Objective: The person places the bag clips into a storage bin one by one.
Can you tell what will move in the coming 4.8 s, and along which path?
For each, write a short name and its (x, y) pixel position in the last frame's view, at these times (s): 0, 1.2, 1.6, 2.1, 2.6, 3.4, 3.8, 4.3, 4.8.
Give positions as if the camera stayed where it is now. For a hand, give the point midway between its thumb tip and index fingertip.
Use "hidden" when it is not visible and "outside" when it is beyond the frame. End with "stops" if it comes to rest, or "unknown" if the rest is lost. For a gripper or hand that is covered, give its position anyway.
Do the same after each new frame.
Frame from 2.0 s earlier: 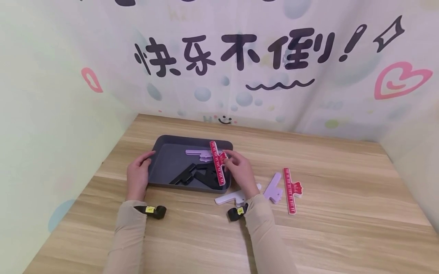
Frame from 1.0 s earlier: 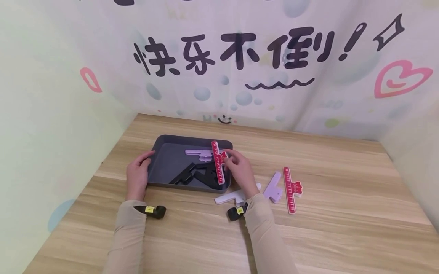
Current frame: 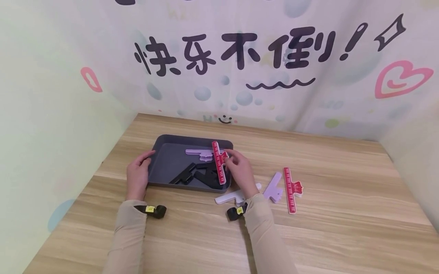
red patterned bag clip: (219, 162) (219, 163) (220, 163) (216, 165) (213, 165) (202, 163) (199, 159) stops
right hand: (224, 154) (224, 156) (224, 156) (219, 158) (218, 161) (213, 166) (215, 163) (230, 155) (251, 160)

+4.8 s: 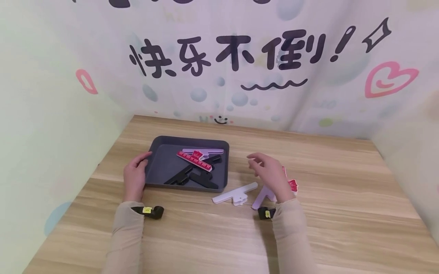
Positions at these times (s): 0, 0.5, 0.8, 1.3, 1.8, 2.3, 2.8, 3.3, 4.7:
red patterned bag clip: (292, 186) (292, 186) (292, 186) (286, 188) (283, 187) (281, 182) (280, 176) (284, 170) (265, 162)
right hand: (247, 159) (283, 167) (298, 175) (289, 183) (284, 184) (284, 178) (283, 172) (289, 166) (271, 157)

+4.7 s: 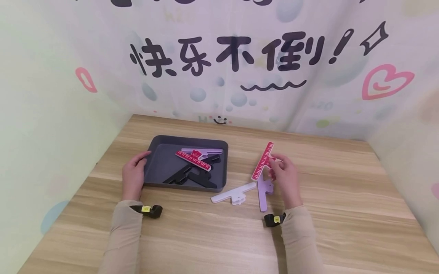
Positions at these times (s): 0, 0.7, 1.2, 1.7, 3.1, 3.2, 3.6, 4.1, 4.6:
red patterned bag clip: (264, 161) (240, 161) (226, 167) (215, 167) (214, 170) stops
right hand: (270, 157) (245, 158) (232, 163) (222, 164) (219, 167) (221, 166) (229, 166) (239, 168) (237, 173)

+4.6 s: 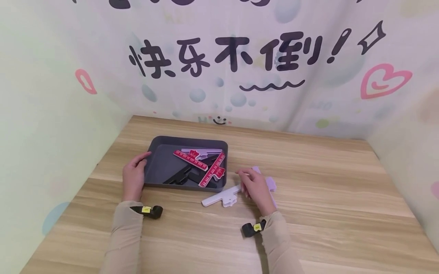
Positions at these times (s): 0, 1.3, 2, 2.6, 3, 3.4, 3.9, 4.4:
white bag clip: (225, 196) (224, 194) (228, 189) (230, 182) (230, 181) (229, 178) (223, 175) (220, 171)
right hand: (237, 173) (228, 187) (231, 182) (236, 174) (237, 172) (236, 170) (230, 168) (227, 165)

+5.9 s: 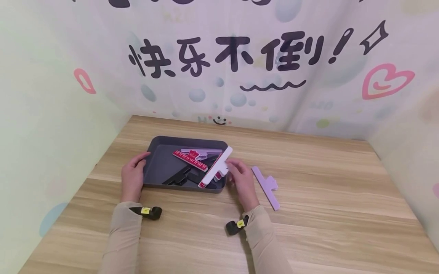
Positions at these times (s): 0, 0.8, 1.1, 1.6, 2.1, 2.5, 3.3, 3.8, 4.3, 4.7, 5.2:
right hand: (226, 162) (221, 165) (221, 165) (221, 165) (220, 165) (223, 164) (229, 168) (247, 167) (254, 166) (260, 166) (274, 167)

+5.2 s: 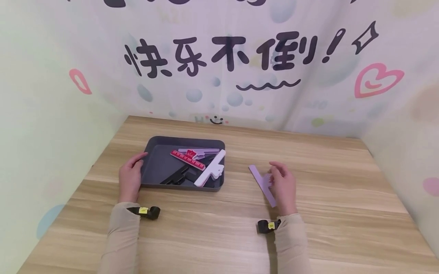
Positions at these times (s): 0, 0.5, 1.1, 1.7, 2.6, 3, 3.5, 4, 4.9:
lavender bag clip: (263, 185) (265, 184) (264, 187) (264, 184) (255, 176) (254, 176) (251, 173) (250, 170) (243, 168)
right hand: (271, 165) (271, 171) (262, 180) (263, 180) (260, 172) (258, 171) (255, 171) (256, 168) (248, 164)

